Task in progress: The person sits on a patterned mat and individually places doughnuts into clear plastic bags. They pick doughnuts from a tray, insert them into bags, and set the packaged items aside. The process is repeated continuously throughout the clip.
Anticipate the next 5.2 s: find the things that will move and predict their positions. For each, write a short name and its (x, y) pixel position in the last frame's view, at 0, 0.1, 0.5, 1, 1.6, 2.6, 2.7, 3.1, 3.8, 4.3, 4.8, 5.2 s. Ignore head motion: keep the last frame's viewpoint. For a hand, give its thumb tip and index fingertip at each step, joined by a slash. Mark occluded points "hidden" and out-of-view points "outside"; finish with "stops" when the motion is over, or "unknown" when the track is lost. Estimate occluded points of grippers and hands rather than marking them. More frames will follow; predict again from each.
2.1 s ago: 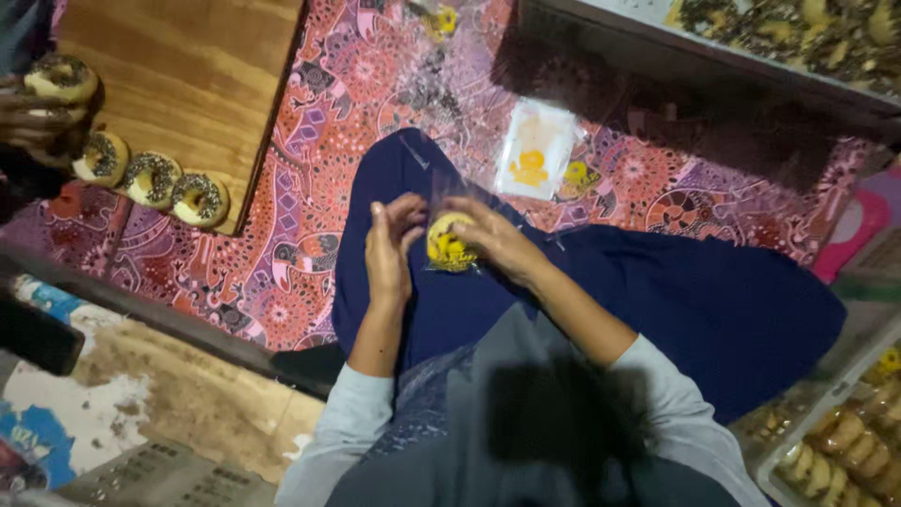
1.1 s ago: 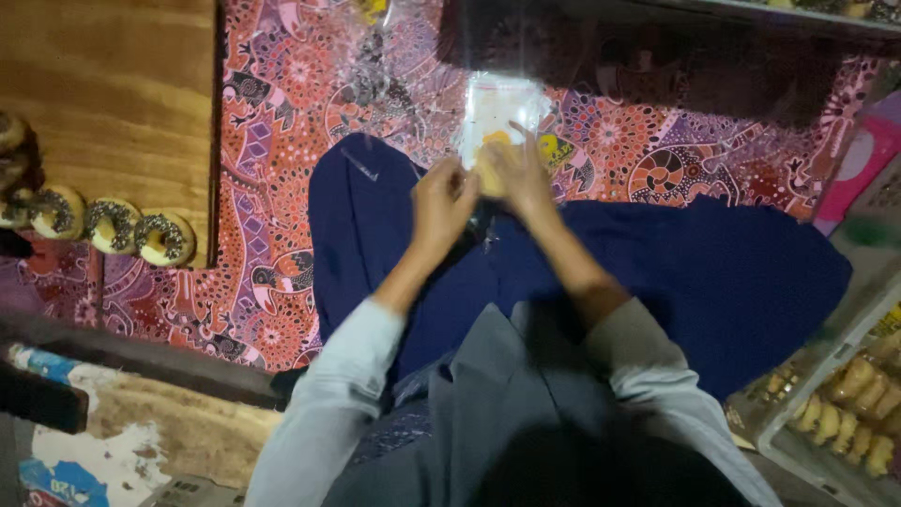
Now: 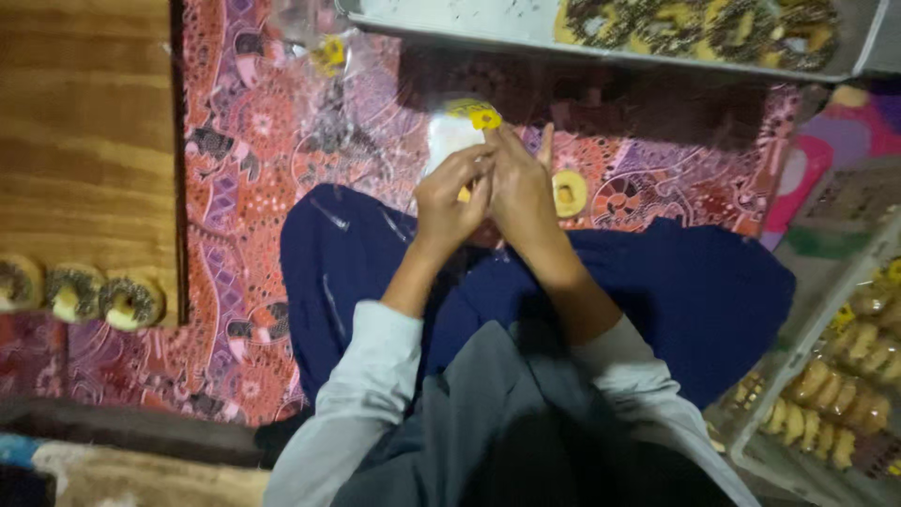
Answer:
chocolate sprinkle doughnut: hidden hidden outside (442, 133) (419, 215) (347, 294) (353, 292) (345, 285) (344, 263) (554, 186) (572, 195) (572, 195)
clear plastic bag with yellow logo: (472, 130) (465, 125) (382, 118) (356, 109) (395, 207) (344, 289) (350, 287) (334, 272) (340, 258) (551, 186) (572, 195) (572, 195)
clear plastic bag with yellow logo: hidden hidden hidden hidden hidden hidden hidden hidden hidden hidden (483, 166) (460, 175)
left hand: (477, 168)/(472, 144) (455, 166)/(433, 134) (347, 97)/(355, 88) (315, 102)/(345, 76) (450, 248)/(429, 211) (345, 254)/(355, 240) (354, 261)/(359, 246) (338, 266)/(334, 251) (317, 277)/(325, 289) (475, 150)/(464, 126) (487, 158)/(486, 146) (442, 137)/(441, 122)
right hand: (487, 162)/(482, 134) (476, 166)/(472, 140) outside (465, 164)/(459, 96) (441, 218)/(429, 164) (361, 274)/(326, 257) (364, 264)/(331, 246) (415, 254)/(406, 215) (385, 248)/(396, 250) (575, 155)/(575, 136) (491, 140)/(503, 115) (492, 156)/(499, 124)

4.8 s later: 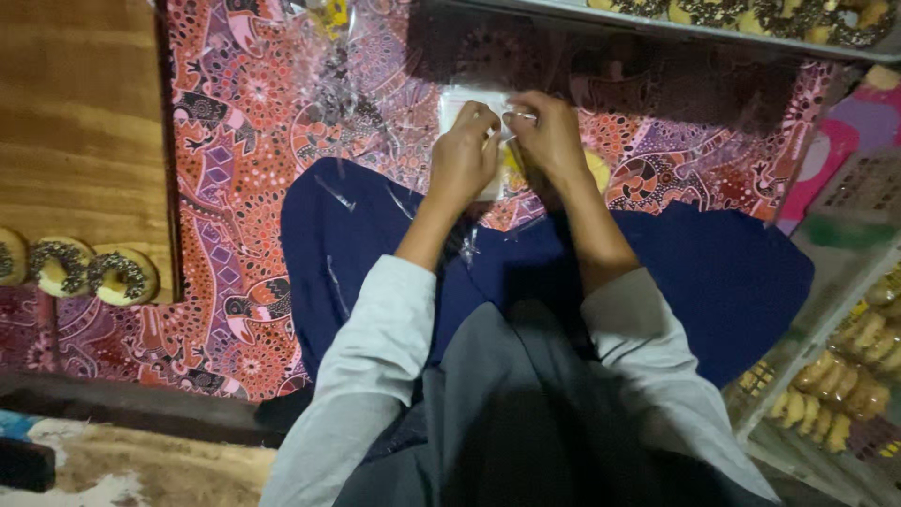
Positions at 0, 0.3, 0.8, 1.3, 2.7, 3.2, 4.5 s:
chocolate sprinkle doughnut: hidden hidden hidden hidden (387, 288) (371, 270) (568, 166)
clear plastic bag with yellow logo: (496, 141) (473, 149) (444, 114) (410, 89) (389, 254) (363, 240) (564, 164)
left hand: (500, 132)/(500, 119) (455, 108)/(455, 91) (437, 93)/(416, 65) (384, 61)/(387, 56) (360, 244)/(366, 233) (347, 267)/(346, 244) (531, 177)/(525, 186)
right hand: (504, 113)/(518, 86) (509, 131)/(520, 96) (495, 136)/(486, 109) unknown

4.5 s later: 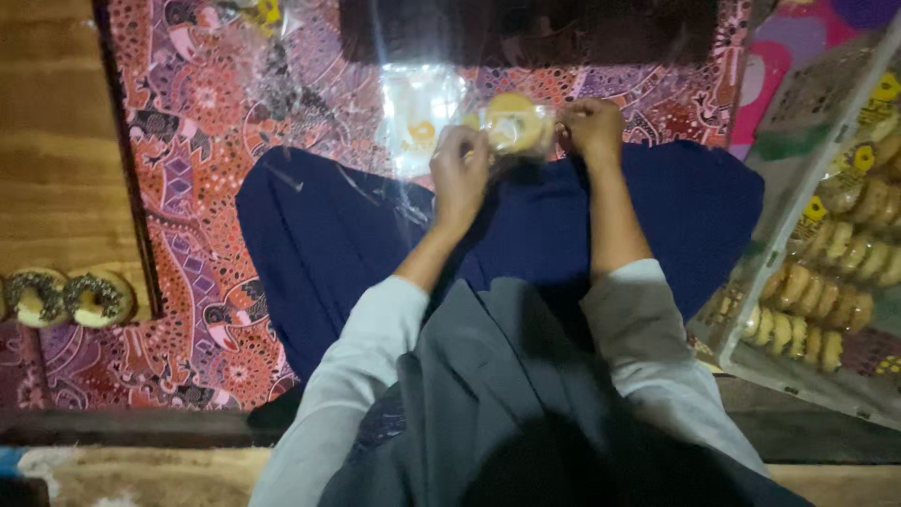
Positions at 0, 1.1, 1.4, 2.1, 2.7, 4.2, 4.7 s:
chocolate sprinkle doughnut: (512, 124) (542, 120) stops
clear plastic bag with yellow logo: (512, 127) (541, 126) stops
clear plastic bag with yellow logo: hidden hidden (428, 113) (417, 102) (432, 104) (421, 114) (347, 55)
left hand: (476, 137)/(472, 148) (525, 138)/(520, 140) (450, 107)/(431, 102) (381, 92)/(379, 84) (400, 103)/(402, 88) (414, 113)/(412, 99) (335, 50)/(313, 22)
right hand: (558, 100)/(561, 98) (664, 64)/(678, 41) (657, 83)/(672, 55) (449, 53)/(449, 11) (463, 66)/(456, 48) (433, 115)/(413, 80) outside

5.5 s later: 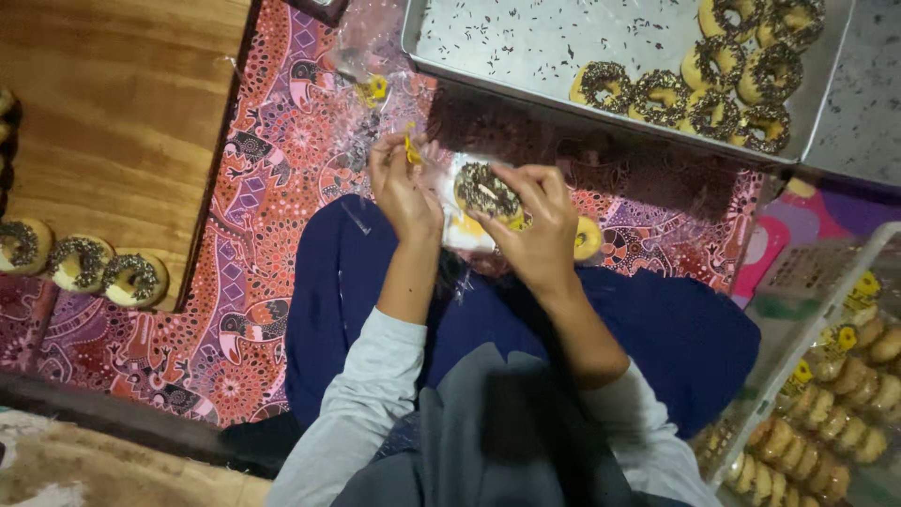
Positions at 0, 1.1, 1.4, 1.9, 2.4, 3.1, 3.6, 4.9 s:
chocolate sprinkle doughnut: (487, 193) (481, 213) (499, 192) (401, 317) (398, 319) (391, 307) (374, 281) (572, 223)
clear plastic bag with yellow logo: (422, 162) (465, 196) (496, 183) (398, 309) (394, 314) (378, 294) (370, 273) (574, 221)
left hand: (404, 146)/(403, 138) (426, 174)/(431, 154) (501, 238)/(457, 183) (379, 286)/(393, 282) (386, 281)/(393, 272) (330, 286)/(365, 276) (345, 287)/(349, 299) (556, 237)/(548, 201)
right hand: (472, 213)/(493, 168) (475, 237)/(500, 196) (488, 216)/(515, 167) (409, 301)/(417, 288) (389, 280)/(372, 255) (406, 276)/(398, 270) (417, 271)/(422, 274) (636, 227)/(633, 211)

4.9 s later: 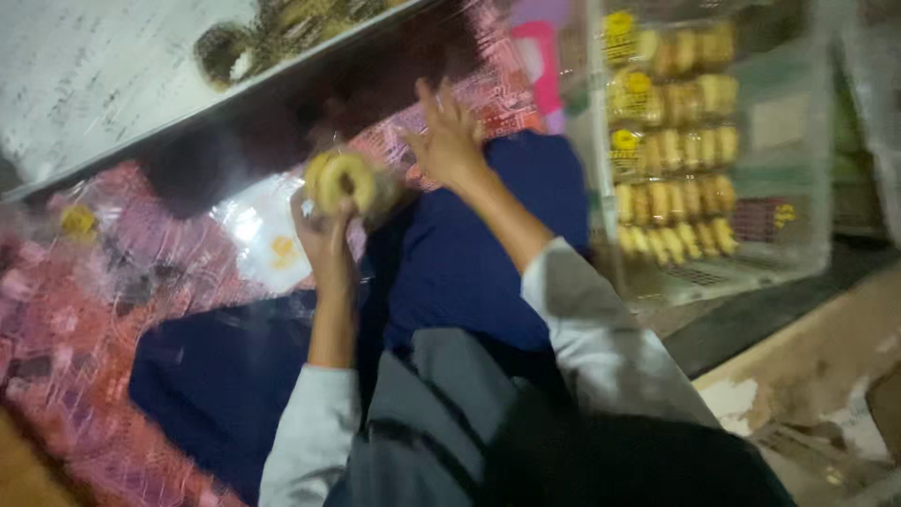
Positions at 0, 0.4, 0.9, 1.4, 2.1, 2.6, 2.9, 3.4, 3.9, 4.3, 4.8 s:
chocolate sprinkle doughnut: hidden (376, 187) (383, 184) (377, 215) (671, 237) hidden hidden hidden hidden hidden hidden
clear plastic bag with yellow logo: hidden (376, 187) (383, 184) (381, 214) (673, 235) hidden hidden hidden hidden hidden hidden
chocolate sprinkle doughnut: (345, 184) (611, 221) (630, 205) (630, 205) hidden hidden hidden hidden hidden hidden hidden
clear plastic bag with yellow logo: (345, 182) (615, 218) (630, 203) (630, 203) hidden hidden hidden hidden hidden hidden hidden
chocolate sprinkle doughnut: (219, 49) (219, 49) (219, 49) (219, 49) (219, 49) (219, 49) (219, 49) (219, 49) (219, 49) (219, 49) (238, 187)
clear plastic bag with yellow logo: hidden hidden hidden hidden hidden hidden (269, 211) (252, 222) (211, 191) (171, 215) (169, 215)
left hand: (352, 204)/(320, 177) (523, 248)/(547, 219) (400, 196)/(374, 146) (341, 203)/(381, 186) (435, 243)/(441, 231) (271, 195)/(261, 188) (283, 217)/(276, 207) (220, 216)/(198, 202) (248, 237)/(213, 227) (120, 217)/(132, 206) (106, 239)/(123, 207)
right hand: (419, 129)/(413, 112) (629, 189)/(593, 185) (655, 179)/(647, 181) (384, 253)/(368, 161) (641, 254)/(688, 198) (641, 203)/(643, 195) (362, 187)/(359, 152) (261, 200)/(260, 187) (270, 227)/(237, 192) (287, 50)/outside (280, 206)/(231, 147)

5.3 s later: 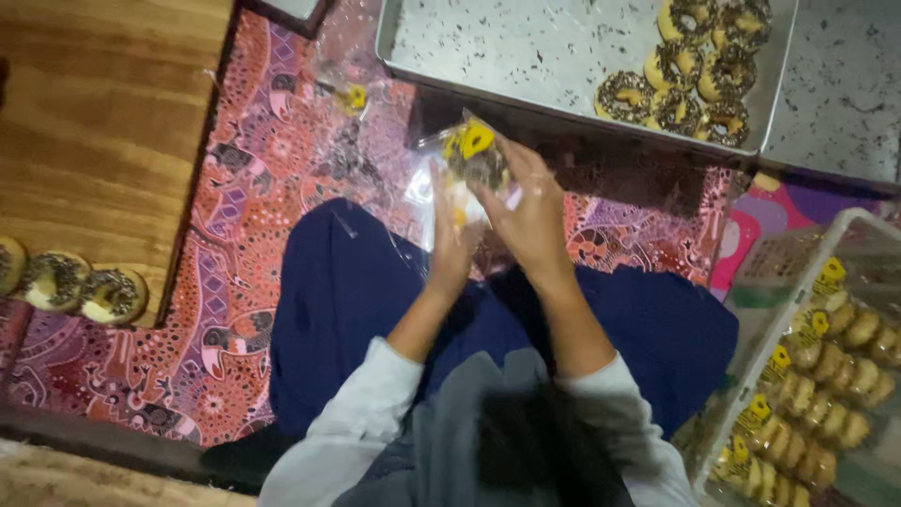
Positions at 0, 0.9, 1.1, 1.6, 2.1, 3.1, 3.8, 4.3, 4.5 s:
chocolate sprinkle doughnut: (479, 161) (378, 274) (356, 299) (383, 306) (359, 309) (546, 249) (573, 239) hidden hidden
clear plastic bag with yellow logo: (472, 149) (369, 308) (348, 283) (380, 295) (348, 293) (544, 248) (573, 239) hidden hidden
clear plastic bag with yellow logo: hidden hidden hidden hidden hidden (455, 212) (465, 213) (494, 218) (483, 188)
left hand: (480, 217)/(460, 165) (367, 285)/(371, 276) (339, 284)/(342, 269) (347, 291)/(350, 274) (301, 283)/(327, 276) (452, 187)/(452, 184) (448, 189)/(435, 180) (490, 207)/(487, 200) (473, 187)/(474, 179)
right hand: (470, 191)/(491, 138) (386, 269)/(371, 245) (415, 255)/(409, 237) (415, 239)/(413, 207) (378, 282)/(369, 273) (545, 228)/(559, 215) (498, 201)/(497, 195) (503, 209)/(507, 193) (521, 210)/(528, 185)

